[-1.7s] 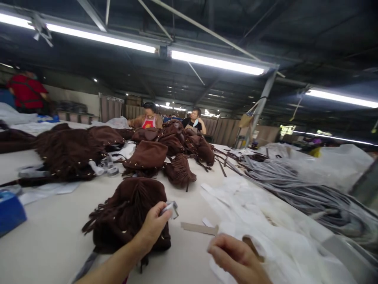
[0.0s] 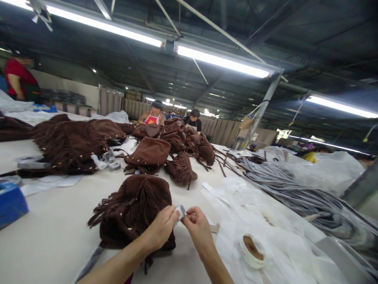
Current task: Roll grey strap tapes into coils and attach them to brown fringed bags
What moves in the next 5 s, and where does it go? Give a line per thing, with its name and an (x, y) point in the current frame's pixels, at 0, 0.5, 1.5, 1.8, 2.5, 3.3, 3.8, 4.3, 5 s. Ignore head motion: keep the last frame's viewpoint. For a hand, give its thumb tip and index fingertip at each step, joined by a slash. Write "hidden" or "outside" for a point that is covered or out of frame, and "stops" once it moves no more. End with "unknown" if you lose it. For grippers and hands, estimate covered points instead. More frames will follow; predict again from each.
brown fringed bag: (137, 209) (137, 209) (137, 209) (137, 209) (137, 209) (137, 209) (145, 216) (144, 212) (148, 206)
coiled grey strap: (180, 213) (185, 220) (176, 216) (177, 215) (185, 221) (194, 219) hidden hidden (162, 281)
left hand: (179, 209)/(177, 221) (182, 213)/(181, 224) (179, 213)/(181, 213) (176, 211)/(179, 218) (173, 211)/(175, 216) (173, 205)/(181, 202) (146, 198)/(161, 196) (99, 255)/(111, 203) (98, 226)/(130, 208)
right hand: (181, 213)/(187, 215) (182, 217)/(187, 219) (186, 212)/(182, 212) (185, 213)/(182, 216) (181, 213)/(176, 217) (188, 210)/(182, 213) unknown

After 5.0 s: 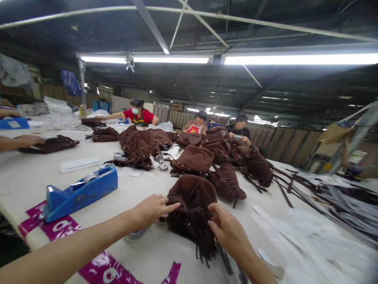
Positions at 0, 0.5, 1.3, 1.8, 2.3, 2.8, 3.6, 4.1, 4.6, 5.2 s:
brown fringed bag: (192, 209) (192, 203) (202, 213) (201, 212) (200, 211) (194, 208) (196, 215) (196, 213) (193, 213) (194, 209)
left hand: (157, 211)/(179, 205) (184, 208)/(187, 220) (192, 215)/(192, 222) (186, 212)/(190, 221) (188, 258)/(185, 254) (189, 265)/(184, 261) (186, 263)/(183, 265) (185, 263)/(184, 267) (188, 249)/(185, 254) (186, 251)/(180, 248)
right hand: (214, 223)/(206, 211) (187, 203)/(188, 198) (196, 241)/(184, 234) (194, 257)/(179, 249) (197, 247)/(187, 231) (198, 242)/(183, 223) outside outside unknown

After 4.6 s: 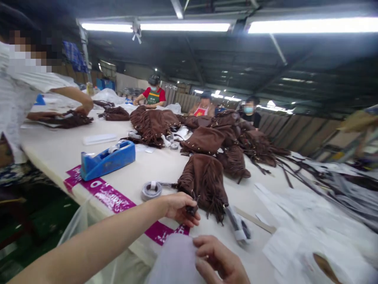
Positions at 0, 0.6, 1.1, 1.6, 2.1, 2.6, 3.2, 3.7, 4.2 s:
left hand: (200, 205)/(197, 209) (200, 206)/(194, 204) (200, 207)/(195, 201) (196, 208)/(193, 203) (197, 208)/(196, 204) (194, 213)/(193, 204) (193, 213)/(195, 204) (191, 207)/(195, 208) (194, 216)/(198, 214)

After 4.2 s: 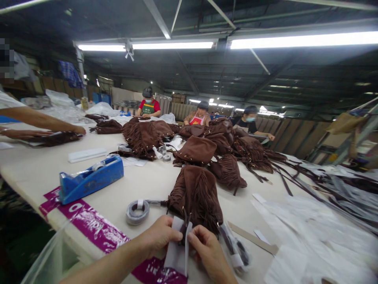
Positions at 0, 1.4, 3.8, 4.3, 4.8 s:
white tissue sheet: (179, 248) (186, 250) hidden hidden (185, 240)
left hand: (183, 242)/(187, 239) (190, 239)/(183, 235) unknown
right hand: (187, 235)/(193, 243) (189, 236)/(190, 233) unknown

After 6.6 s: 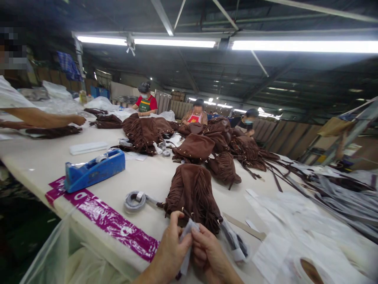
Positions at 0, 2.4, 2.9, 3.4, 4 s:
brown fringed bag: (193, 193) (150, 135) stops
brown fringed bag: (194, 148) (194, 155) (190, 152) (196, 199) (196, 195)
long grey strap: hidden hidden (197, 144) (193, 209) (196, 207)
left hand: (192, 230)/(186, 217) (183, 152)/(189, 146) (189, 132)/(190, 135) (190, 195)/(193, 193) (199, 190)/(211, 189)

